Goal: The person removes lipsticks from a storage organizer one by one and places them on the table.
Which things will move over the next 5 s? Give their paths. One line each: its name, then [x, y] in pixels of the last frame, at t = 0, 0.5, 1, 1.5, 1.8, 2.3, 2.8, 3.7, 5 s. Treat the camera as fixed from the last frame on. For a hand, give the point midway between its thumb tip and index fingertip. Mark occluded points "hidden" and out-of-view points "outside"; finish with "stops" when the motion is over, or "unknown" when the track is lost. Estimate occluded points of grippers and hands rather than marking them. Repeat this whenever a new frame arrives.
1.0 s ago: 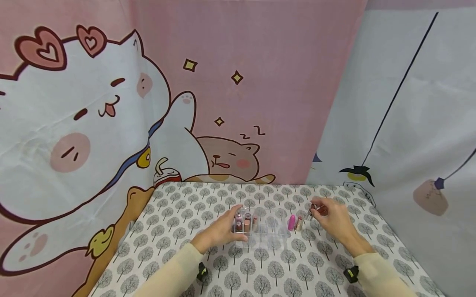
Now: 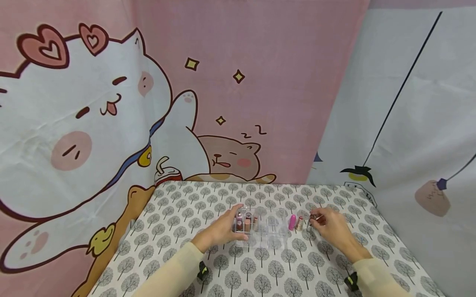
right hand: [317, 219] [315, 221] [315, 220] [316, 218] [315, 215] [313, 212] [308, 209] [293, 211] [271, 217]

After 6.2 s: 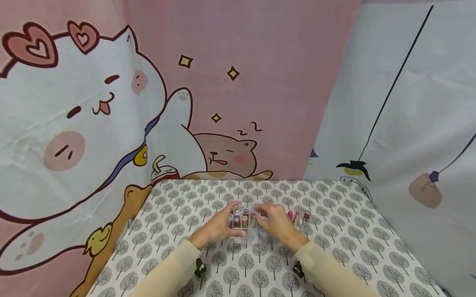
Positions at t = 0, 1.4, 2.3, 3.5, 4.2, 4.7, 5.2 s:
slim pale pink lipstick: [253, 219] [253, 218] [253, 217] [255, 211] [260, 210] [269, 207] [277, 204]
right hand: [260, 214] [258, 214] [257, 212] [261, 208] [267, 205] [276, 202] [284, 199]

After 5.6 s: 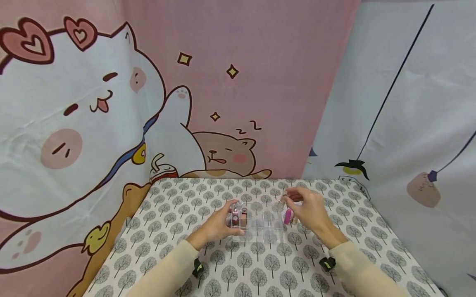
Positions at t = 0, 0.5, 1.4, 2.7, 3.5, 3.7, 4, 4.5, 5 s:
slim pale pink lipstick: [283, 201] [293, 198] [311, 195] [317, 211] [315, 216] stops
right hand: [291, 196] [302, 192] [320, 190] [325, 207] [322, 213] stops

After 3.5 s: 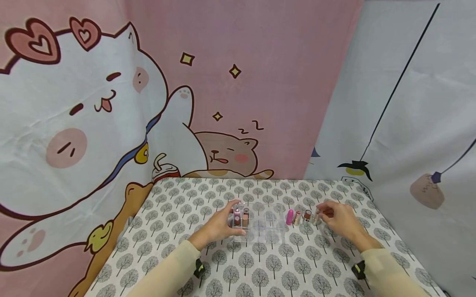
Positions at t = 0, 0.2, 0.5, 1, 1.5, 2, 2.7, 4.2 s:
right hand: [324, 214] [324, 214] [324, 214] [324, 215] [323, 214] [322, 210] [318, 205] [293, 205]

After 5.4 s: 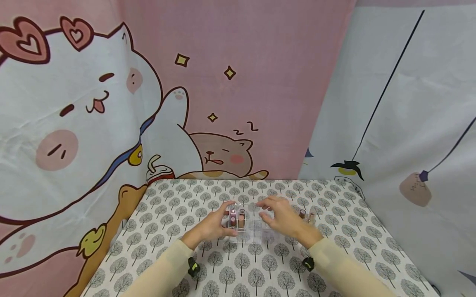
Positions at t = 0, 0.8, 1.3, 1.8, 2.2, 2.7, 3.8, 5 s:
tan-brown lipstick tube: [241, 220] [241, 220] [241, 221] [241, 221] [241, 220] [241, 219] [245, 218] [276, 206]
right hand: [263, 211] [249, 218] [246, 220] [245, 221] [245, 221] [245, 221] [250, 214] [283, 201]

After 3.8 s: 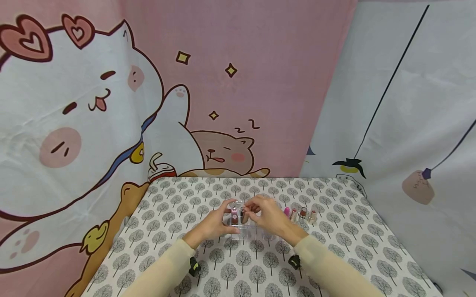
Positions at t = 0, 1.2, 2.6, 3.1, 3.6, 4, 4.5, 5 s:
tan-brown lipstick tube: [246, 215] [278, 204] [288, 224] stops
right hand: [252, 211] [284, 199] [296, 221] [295, 221] [294, 221] [295, 221] [294, 217] [293, 213]

